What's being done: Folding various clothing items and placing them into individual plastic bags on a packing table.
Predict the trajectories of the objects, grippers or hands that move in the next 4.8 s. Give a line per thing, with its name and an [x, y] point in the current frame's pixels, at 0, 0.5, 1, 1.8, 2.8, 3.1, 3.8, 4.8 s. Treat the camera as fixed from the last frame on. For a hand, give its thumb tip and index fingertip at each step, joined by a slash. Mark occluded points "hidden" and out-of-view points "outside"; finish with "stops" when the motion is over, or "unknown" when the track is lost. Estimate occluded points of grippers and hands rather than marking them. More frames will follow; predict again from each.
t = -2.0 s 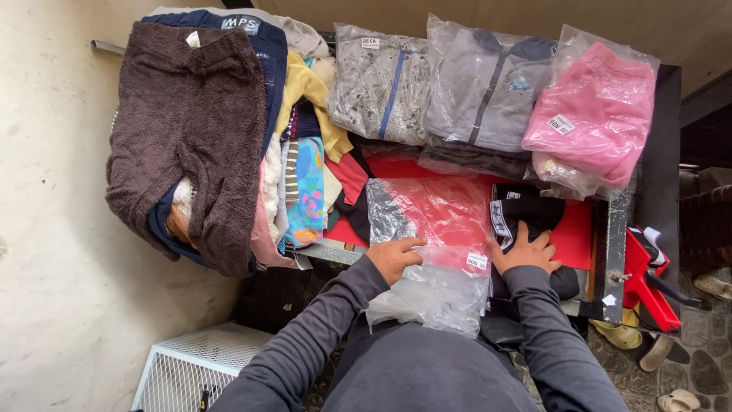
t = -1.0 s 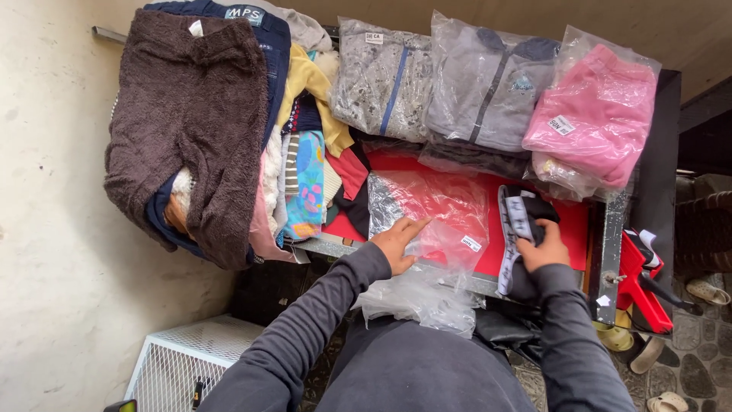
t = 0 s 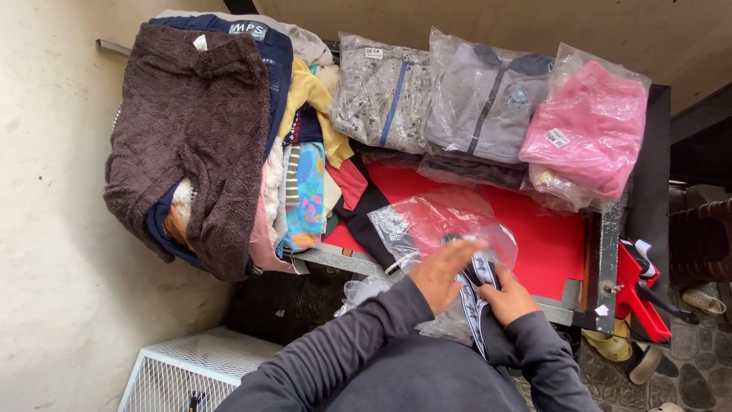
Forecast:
black garment with white lettered waistband: [483, 295] [494, 260] [485, 248] [474, 232] [469, 231] [465, 230] [465, 230] [495, 216]
clear plastic bag with white label: [444, 235] [471, 246] [481, 250] [477, 234] [469, 246] [466, 246] [464, 242] [496, 228]
left hand: [464, 286]/[483, 245] [463, 309]/[464, 284] [452, 298]/[456, 273] [426, 290]/[436, 272] [423, 294]/[438, 277] [429, 319]/[438, 285] [435, 282]/[434, 233] [415, 273]/[393, 239]
right hand: [475, 288]/[485, 264] [484, 253]/[497, 248] [482, 253]/[516, 242] [468, 238]/[462, 235] [497, 251]/[463, 229] [447, 290]/[457, 271] [489, 285]/[495, 259] [445, 255]/[444, 234]

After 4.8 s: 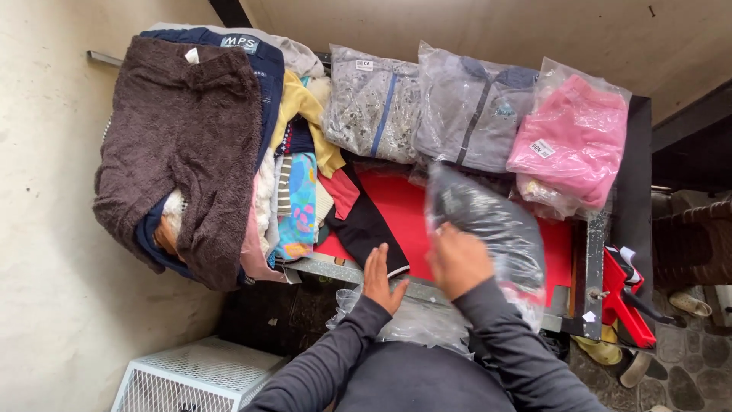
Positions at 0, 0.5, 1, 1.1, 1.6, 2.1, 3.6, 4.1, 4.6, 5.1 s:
black garment with white lettered waistband: [486, 227] [467, 247] stops
clear plastic bag with white label: [487, 238] [460, 257] [455, 254] [456, 253] [453, 256] [455, 255] [441, 256] stops
left hand: [409, 282]/[387, 248] [422, 288]/[413, 275] [400, 248]/[403, 252] [398, 244]/[405, 238] [421, 299]/[429, 279] [409, 245]/[403, 252] [393, 271]/[390, 278] [392, 259]/[380, 247] [412, 242]/[404, 227] [430, 258]/[415, 227]
right hand: [438, 265]/[437, 244] [533, 301]/[523, 281] [525, 273]/[512, 267] [532, 270]/[516, 266] [533, 276]/[528, 265] [504, 306]/[504, 281] [499, 292]/[506, 278] [496, 261]/[504, 259] [491, 229]/[500, 234] [449, 254]/[458, 231]

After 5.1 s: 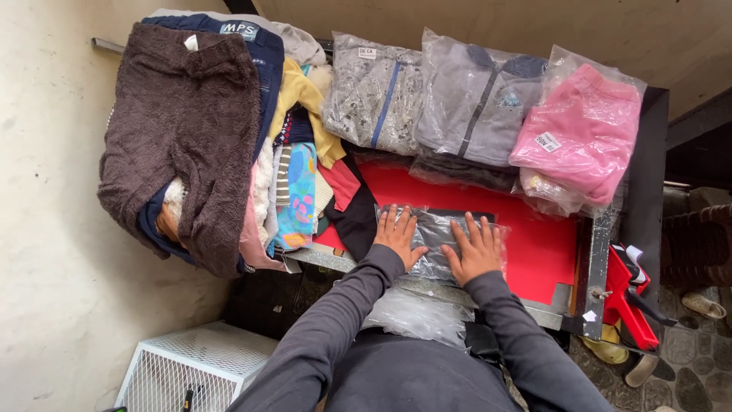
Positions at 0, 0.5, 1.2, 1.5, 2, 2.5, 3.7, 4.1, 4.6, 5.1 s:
black garment with white lettered waistband: [437, 245] [437, 245] [433, 241] [421, 252] [439, 237] [453, 247] [463, 251] [475, 257] [471, 254] [489, 229]
clear plastic bag with white label: [439, 245] [439, 245] [438, 246] [437, 257] [457, 233] [458, 242] [461, 252] [472, 257] [468, 254] [488, 233]
left hand: [427, 250]/[414, 219] [426, 249]/[414, 215] [423, 248]/[412, 217] [401, 225]/[387, 196] [396, 250]/[399, 247] [439, 253]/[413, 239] [449, 276]/[439, 245] [467, 311]/[461, 266] [468, 311]/[472, 272] [491, 307]/[467, 274]
right hand: [446, 246]/[456, 224] [446, 243]/[454, 220] [480, 244]/[505, 231] [459, 257]/[470, 245] [451, 300]/[438, 278] [462, 278]/[490, 254] [467, 253]/[471, 253] [472, 253]/[484, 252] [466, 247]/[479, 251] [483, 241]/[502, 221]

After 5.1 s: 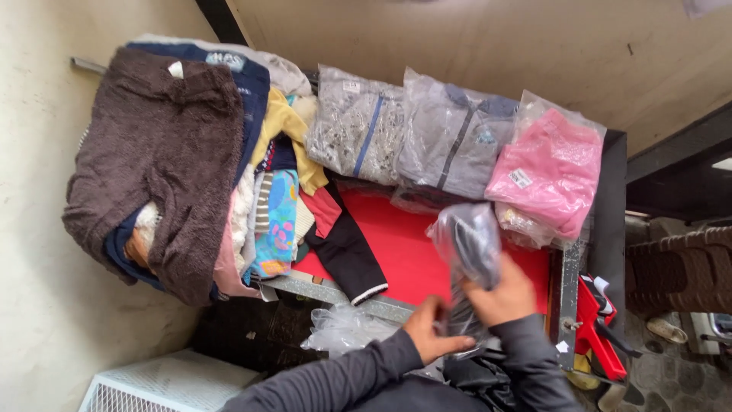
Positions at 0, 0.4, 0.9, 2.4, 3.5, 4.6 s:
black garment with white lettered waistband: [469, 269] [555, 158] [559, 159] [547, 164] stops
clear plastic bag with white label: [468, 269] [555, 158] [559, 159] [547, 164] stops
brown fuzzy pants: [160, 161] [160, 161] [160, 161] [374, 311] [411, 264] [421, 291]
left hand: [471, 345]/[448, 309] [473, 214]/[477, 174] [434, 205]/[454, 179] [371, 290]/[396, 259] [327, 268]/[338, 261] [376, 258]/[372, 248]
right hand: [463, 278]/[481, 257] [515, 161]/[554, 148] [506, 171]/[537, 157] [407, 310]/[390, 299] [496, 335]/[485, 305] [467, 300]/[476, 288]

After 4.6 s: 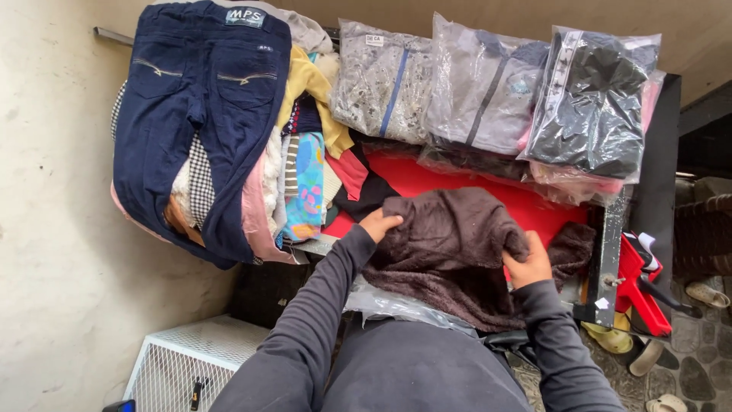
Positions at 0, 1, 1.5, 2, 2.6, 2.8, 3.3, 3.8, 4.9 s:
brown fuzzy pants: [455, 246] [443, 233] [443, 232] [435, 243] [431, 237] [439, 229] [444, 227] [444, 227] [452, 229]
left hand: [407, 216]/[403, 207] [366, 234]/[351, 219] [371, 258]/[349, 230] [350, 238]/[325, 207] [336, 173]/[336, 171] [345, 171]/[334, 150] [387, 225]/[359, 191] [379, 217]/[364, 186] [345, 257]/[346, 252]
right hand: [502, 255]/[512, 242] [513, 269]/[526, 255] [517, 268]/[527, 247] [555, 270]/[558, 255] [531, 235]/[534, 235] [540, 210]/[550, 209] [499, 240]/[531, 214] [497, 245]/[527, 217] [537, 283]/[532, 270]

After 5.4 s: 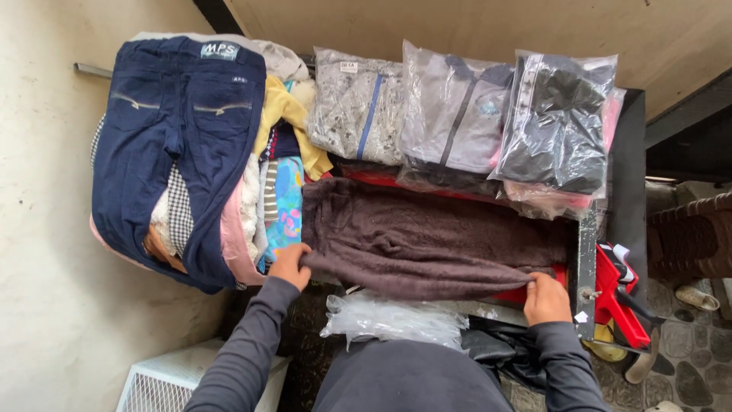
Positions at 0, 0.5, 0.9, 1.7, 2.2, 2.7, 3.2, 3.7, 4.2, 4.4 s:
brown fuzzy pants: [426, 243] [433, 226] [428, 222] [435, 231] [432, 231] [411, 233] [412, 235] [422, 235] [421, 246] [425, 248]
left hand: [303, 269]/[311, 251] [313, 185]/[298, 167] [319, 205]/[297, 199] [334, 215]/[329, 206] [315, 202]/[310, 187] [281, 203]/[269, 178] [273, 200]/[262, 188] [307, 215]/[284, 207] [352, 238]/[321, 225] [353, 242]/[335, 237]
right hand: [531, 285]/[531, 276] [529, 244]/[552, 229] [501, 242]/[512, 226] [532, 236]/[530, 237] [530, 263]/[535, 253] [531, 242]/[544, 227] [542, 233]/[554, 223] [523, 241]/[544, 245] [493, 252]/[511, 237] [451, 253]/[473, 238]

